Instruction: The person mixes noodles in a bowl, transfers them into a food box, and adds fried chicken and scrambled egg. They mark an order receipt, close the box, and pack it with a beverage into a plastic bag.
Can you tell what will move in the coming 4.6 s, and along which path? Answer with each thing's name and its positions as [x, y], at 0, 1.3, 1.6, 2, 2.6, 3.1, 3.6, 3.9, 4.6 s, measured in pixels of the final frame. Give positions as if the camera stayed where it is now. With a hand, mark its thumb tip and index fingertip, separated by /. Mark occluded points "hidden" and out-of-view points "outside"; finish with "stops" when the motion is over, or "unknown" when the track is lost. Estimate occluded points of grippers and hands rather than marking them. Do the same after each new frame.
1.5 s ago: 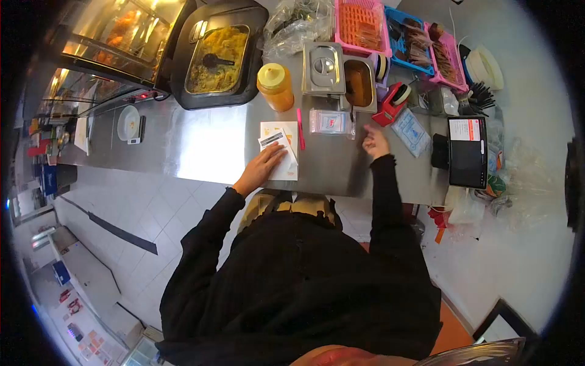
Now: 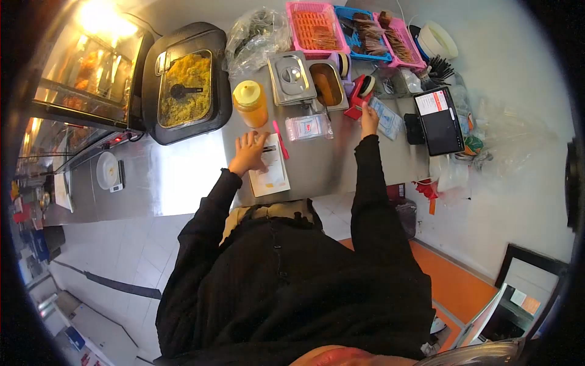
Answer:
silver beverage can: hidden hidden hidden [451, 43] [435, 39] [439, 42] [437, 40] [436, 40] [451, 31]
left hand: [263, 171]/[268, 132] [270, 184]/[261, 151] [334, 191]/[338, 169] [387, 179]/[369, 149] [366, 167]/[362, 149] [368, 159]/[367, 146] stops
right hand: [362, 103]/[361, 107] [301, 198]/[313, 201] [421, 160]/[418, 166] [460, 55]/[460, 54] [437, 47]/[438, 33] [439, 45]/[439, 36] [435, 45]/[437, 34] [433, 44]/[436, 35] [451, 28]/[451, 25]

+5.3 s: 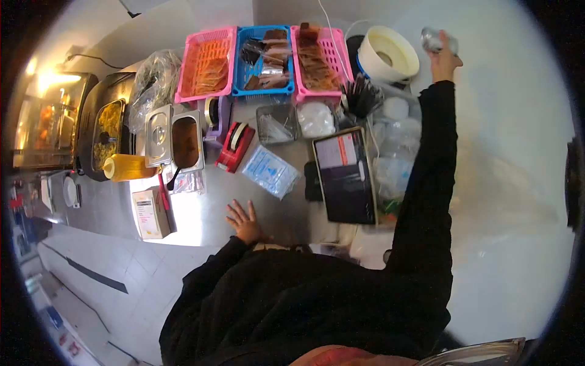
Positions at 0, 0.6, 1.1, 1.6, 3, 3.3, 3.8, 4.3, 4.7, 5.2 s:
silver beverage can: [438, 41] [351, 319] [327, 327] [342, 312] hidden hidden [310, 218] stops
blue-labelled pack of plastic bags: [271, 171] [271, 171] [271, 171] [271, 171] [270, 170] [266, 179] [256, 200] [261, 201] [263, 199] [275, 190]
left hand: [271, 235]/[247, 201] [253, 233]/[249, 212] [340, 183]/[325, 158] [336, 192]/[318, 162] [282, 186]/[279, 180] [276, 190]/[276, 188] [259, 209]/[254, 195] [259, 210]/[253, 199] [263, 202]/[257, 195] [279, 198]/[272, 193]
right hand: [442, 36]/[448, 42] [361, 323]/[361, 313] [336, 335]/[335, 326] [354, 318]/[350, 307] [292, 201]/[292, 193] [285, 198]/[286, 194] [268, 202]/[265, 199] [261, 199]/[259, 193] [265, 199]/[261, 198] [276, 190]/[271, 187]

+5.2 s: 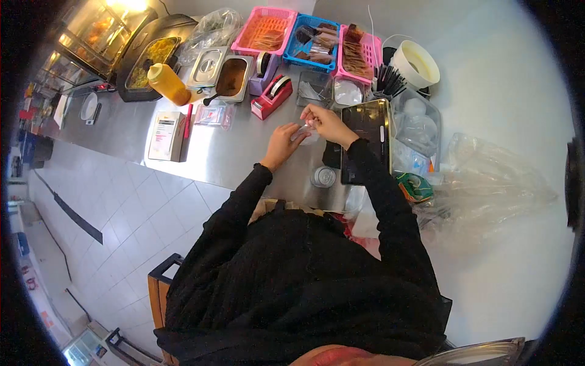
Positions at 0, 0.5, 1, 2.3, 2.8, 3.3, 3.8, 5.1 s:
blue-labelled pack of plastic bags: [303, 129] [304, 125] [314, 125] [294, 140] stops
small clear plastic bag: hidden hidden [322, 130] [298, 152] [199, 145] [196, 146] [185, 147] [188, 151]
left hand: [306, 136]/[301, 130] [304, 134]/[306, 128] [313, 132]/[317, 123] [257, 156]/[268, 156] [207, 163]/[204, 163] [187, 154]/[185, 154] [180, 157]/[175, 148] [167, 147]/[159, 149]
right hand: [308, 123]/[304, 118] [311, 135]/[314, 133] [330, 132]/[331, 127] [348, 146]/[349, 158] [194, 161]/[206, 157] [196, 160]/[199, 160] [198, 154]/[196, 152] [226, 161]/[228, 166]

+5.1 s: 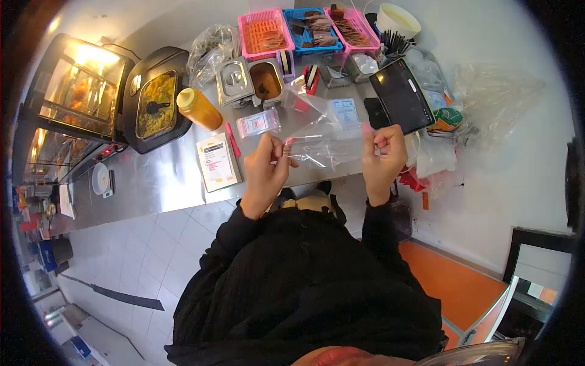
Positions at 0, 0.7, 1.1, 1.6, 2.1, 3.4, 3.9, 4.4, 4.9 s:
small clear plastic bag: [322, 137] [314, 139] [312, 145] [315, 145] [310, 149] stops
left hand: [290, 144]/[280, 151] [301, 146]/[299, 142] [300, 152]/[292, 149] [290, 156]/[288, 148] [290, 159]/[291, 152] [281, 150]/[288, 144] [285, 143]/[291, 140] [273, 146]/[270, 141] [270, 143]/[263, 136]
right hand: [362, 133]/[371, 134] [340, 143]/[349, 136] [325, 150]/[333, 142] [344, 141]/[341, 143] [320, 158]/[326, 151] [320, 156]/[332, 152] [327, 149]/[334, 147] [351, 141]/[359, 146] [343, 139]/[354, 139]

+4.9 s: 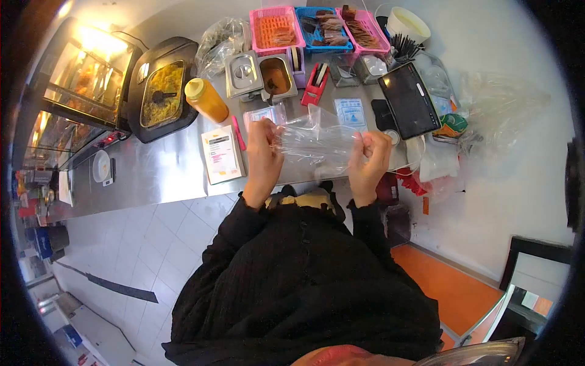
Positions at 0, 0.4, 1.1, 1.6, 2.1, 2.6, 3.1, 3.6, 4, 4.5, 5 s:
silver beverage can: [391, 137] [391, 137] [391, 137] [391, 137] [391, 137] [387, 137] [366, 131] [323, 146] [293, 147] stops
small clear plastic bag: [316, 142] [314, 138] [340, 138] [351, 130] [359, 131] [326, 135] [340, 137] [309, 150] [298, 153] [307, 140] [294, 150]
left hand: [280, 137]/[274, 128] [289, 138]/[280, 133] [326, 130]/[322, 126] [326, 126]/[325, 121] [339, 120]/[343, 113] [323, 127]/[313, 123] [335, 132]/[336, 120] [305, 153]/[304, 154] [285, 155]/[277, 155] [289, 144]/[295, 145] [285, 148]/[290, 142]
right hand: [354, 137]/[364, 137] [348, 137]/[360, 132] [353, 137]/[356, 126] [371, 127]/[373, 118] [361, 122]/[368, 109] [383, 145]/[388, 129] [356, 143]/[364, 130] [313, 156]/[319, 137] [308, 156]/[316, 132] [323, 139]/[326, 138] [297, 157]/[294, 143]

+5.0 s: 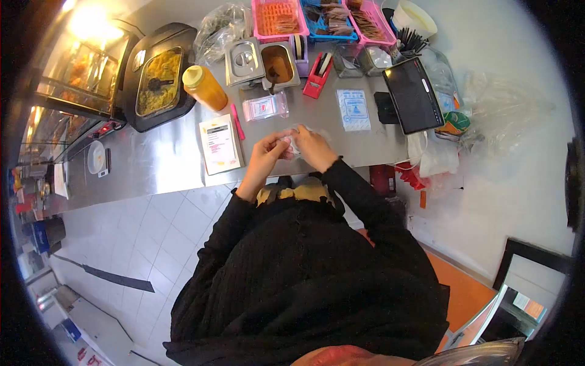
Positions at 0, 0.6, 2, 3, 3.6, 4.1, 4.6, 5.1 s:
small clear plastic bag: [296, 142] [295, 140] [293, 136] [287, 139] [308, 138] [327, 137] stops
large clear plastic carrier bag: hidden hidden hidden hidden hidden [434, 164] [454, 167] [500, 179]
left hand: [287, 141]/[292, 134] [280, 136]/[285, 132] [291, 130]/[289, 115] [272, 132]/[276, 127] [364, 131]/[364, 113] [437, 174]/[441, 165] [432, 173]/[440, 161] [445, 185]/[445, 172]
right hand: [298, 149]/[296, 134] [297, 144]/[299, 137] [297, 122]/[290, 116] [303, 144]/[302, 140] [443, 159]/[443, 156] [439, 162]/[439, 160] [460, 157]/[457, 158] [525, 194]/[519, 177]

